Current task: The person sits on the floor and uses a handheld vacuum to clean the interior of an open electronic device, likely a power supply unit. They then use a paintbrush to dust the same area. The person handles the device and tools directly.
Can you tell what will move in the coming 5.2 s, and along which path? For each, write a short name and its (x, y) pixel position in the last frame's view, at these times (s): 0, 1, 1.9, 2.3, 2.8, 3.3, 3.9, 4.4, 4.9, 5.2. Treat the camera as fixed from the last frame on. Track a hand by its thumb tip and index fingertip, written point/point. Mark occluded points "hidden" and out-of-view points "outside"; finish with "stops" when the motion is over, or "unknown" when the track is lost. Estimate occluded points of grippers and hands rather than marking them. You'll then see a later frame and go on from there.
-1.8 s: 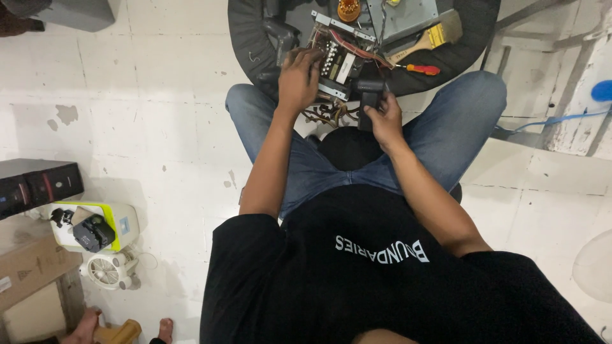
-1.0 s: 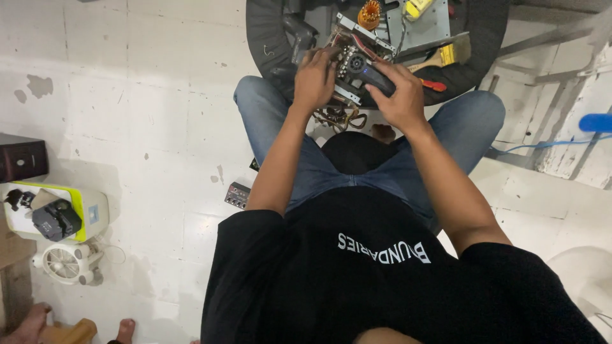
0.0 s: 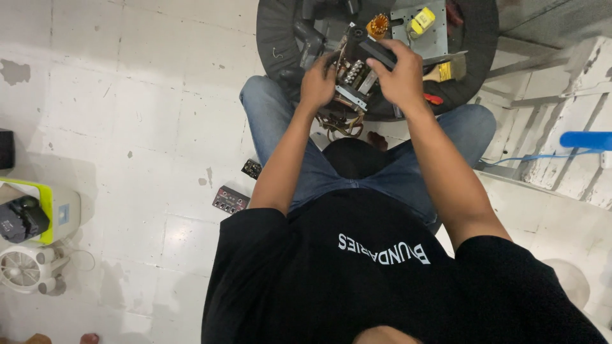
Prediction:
black handheld vacuum blower: (370, 47) (399, 99) (417, 80) (405, 92) (401, 85) (390, 70) (400, 75) (374, 79) (367, 68) (380, 73)
left hand: (333, 67)/(336, 52) (372, 87)/(355, 57) (383, 82)/(388, 61) (383, 86)/(370, 79) (382, 81)/(379, 65) (372, 74)/(365, 64) (356, 60)/(346, 44) (328, 79)/(328, 70) (326, 64)/(325, 59) (329, 71)/(327, 64)
right hand: (370, 60)/(379, 43) (394, 111)/(408, 98) (409, 93)/(424, 77) (397, 100)/(412, 83) (395, 95)/(409, 77) (387, 81)/(396, 61) (395, 85)/(406, 68) (370, 88)/(379, 70) (365, 81)/(374, 63) (372, 86)/(379, 71)

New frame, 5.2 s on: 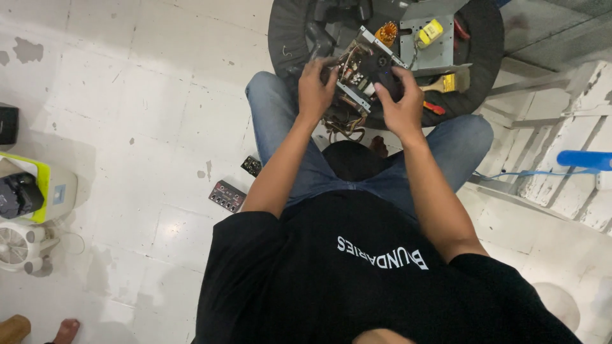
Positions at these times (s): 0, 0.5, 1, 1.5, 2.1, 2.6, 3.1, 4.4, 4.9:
black handheld vacuum blower: (385, 75) (405, 90) (371, 114) (398, 114) (382, 140) (380, 128) (388, 101) (399, 105) (399, 116)
open power supply unit with wires: (362, 69) (362, 69) (368, 70) (367, 72) (371, 84) (372, 83) (368, 72) (369, 79) (371, 84)
left hand: (336, 69)/(335, 62) (353, 87)/(351, 91) (324, 71)/(343, 69) (348, 111)/(352, 79) (367, 91)/(369, 69) (374, 69)/(365, 59) (367, 58)/(360, 51) (356, 80)/(355, 48) (367, 70)/(358, 61)
right hand: (377, 87)/(385, 73) (389, 105)/(406, 93) (362, 122)/(380, 108) (388, 124)/(399, 111) (374, 149)/(388, 132) (371, 138)/(390, 117) (381, 112)/(392, 101) (390, 114)/(406, 99) (392, 125)/(407, 114)

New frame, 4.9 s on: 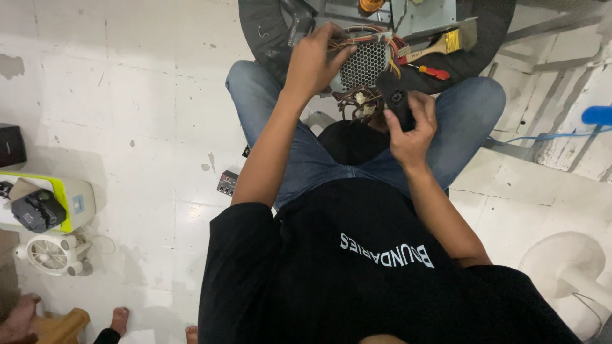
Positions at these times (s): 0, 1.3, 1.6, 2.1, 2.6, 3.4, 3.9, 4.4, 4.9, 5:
black handheld vacuum blower: (395, 98) (374, 104) (382, 97) (378, 95) (350, 97) (417, 23) (448, 23) (440, 55) (422, 90) (420, 93)
open power supply unit with wires: (361, 63) (364, 65) (364, 64) (362, 63) (358, 57) (361, 48) (361, 42) (363, 54) (352, 41) (349, 36)
left hand: (354, 49)/(343, 40) (353, 50)/(346, 37) (353, 51)/(346, 32) (344, 44)/(344, 30) (319, 38)/(319, 24) (349, 61)/(342, 20) (363, 41)/(357, 9) (381, 68)/(382, 37) (368, 67)/(409, 58) (375, 58)/(409, 42)
right hand: (388, 110)/(404, 95) (368, 115)/(382, 93) (376, 107)/(392, 86) (374, 107)/(387, 86) (350, 108)/(360, 88) (398, 37)/(421, 12) (437, 37)/(451, 30) (442, 62)/(446, 62) (412, 97)/(413, 90) (409, 102)/(413, 93)

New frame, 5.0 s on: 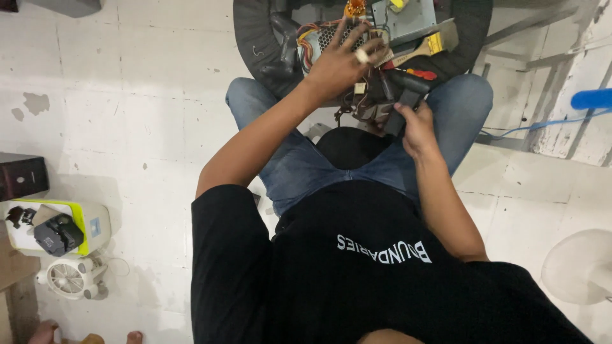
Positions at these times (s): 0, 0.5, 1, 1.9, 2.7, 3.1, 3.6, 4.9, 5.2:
black handheld vacuum blower: (405, 94) (404, 99) (390, 113) (409, 59) (476, 72) (436, 84) (439, 97) (378, 115) (344, 126)
wooden paintbrush with red tip: (428, 45) (428, 45) (428, 45) (432, 38) (439, 75) (400, 88) (399, 102) (282, 74) (295, 73)
left hand: (360, 65)/(388, 47) (349, 80)/(354, 58) (360, 110)/(338, 102) (337, 101)/(341, 93) (373, 107)/(379, 104) (370, 106)/(371, 103) (352, 109)/(339, 109) (292, 83)/(287, 68) (302, 80)/(293, 72)
right hand: (396, 103)/(400, 95) (397, 111)/(410, 92) (376, 117)/(392, 107) (419, 70)/(416, 51) (439, 74)/(457, 53) (403, 90)/(412, 80) (400, 99)/(412, 90) (360, 127)/(365, 120) (335, 138)/(341, 120)

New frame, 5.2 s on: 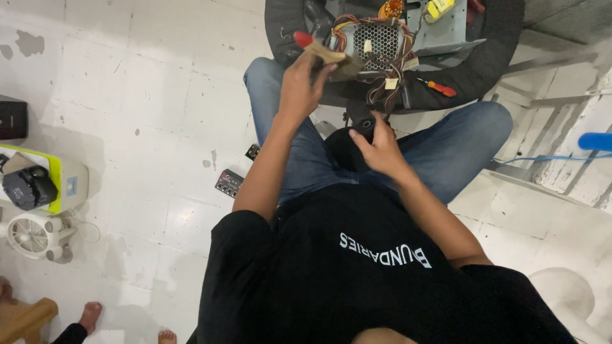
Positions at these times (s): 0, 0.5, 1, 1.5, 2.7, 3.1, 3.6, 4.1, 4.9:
black handheld vacuum blower: (362, 122) (387, 92) (400, 86) (411, 87) (393, 37) (405, 31) (395, 45) (390, 47) (400, 53)
wooden paintbrush with red tip: (330, 57) (370, 22) (379, 28) (359, 11) (340, 3) (344, 8) (348, 5) (345, 10) (341, 7)
left hand: (333, 67)/(325, 56) (366, 34)/(364, 27) (375, 39)/(375, 20) (362, 25)/(358, 10) (338, 2)/outside (341, 6)/(345, 8) (348, 4)/outside (344, 9)/(349, 1) (341, 8)/(345, 2)
right hand: (352, 133)/(361, 117) (374, 103)/(380, 98) (386, 94)/(393, 83) (401, 89)/(400, 90) (377, 48)/(392, 29) (392, 39)/(393, 31) (382, 50)/(382, 44) (402, 48)/(379, 40) (427, 52)/(385, 50)

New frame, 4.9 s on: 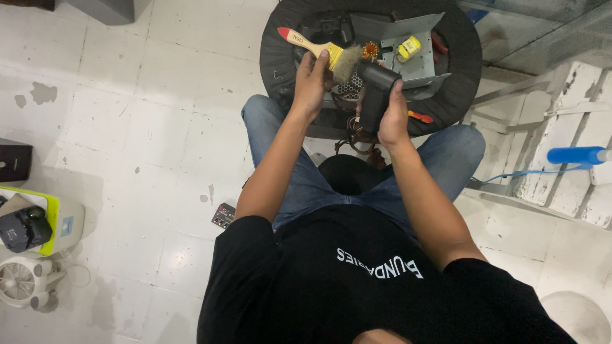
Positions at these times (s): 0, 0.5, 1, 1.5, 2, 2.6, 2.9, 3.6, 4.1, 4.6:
black handheld vacuum blower: (377, 86) (379, 88) (359, 98) (355, 107) (363, 103) (356, 112) (362, 106) (355, 116) (356, 120) (377, 136)
left hand: (324, 53)/(328, 49) (321, 53)/(325, 47) (332, 53)/(329, 45) (338, 57)/(334, 50) (343, 69)/(330, 51) (342, 66)/(323, 42) (340, 70)/(323, 43) (341, 71)/(325, 47) (333, 71)/(318, 48) (338, 44)/(326, 61)
right hand: (399, 84)/(364, 85) (396, 88)/(363, 96) (373, 99)/(345, 105) (372, 105)/(342, 113) (382, 100)/(350, 109) (375, 107)/(345, 116) (378, 103)/(347, 115) (371, 108)/(344, 120) (379, 107)/(342, 117) (400, 125)/(364, 133)

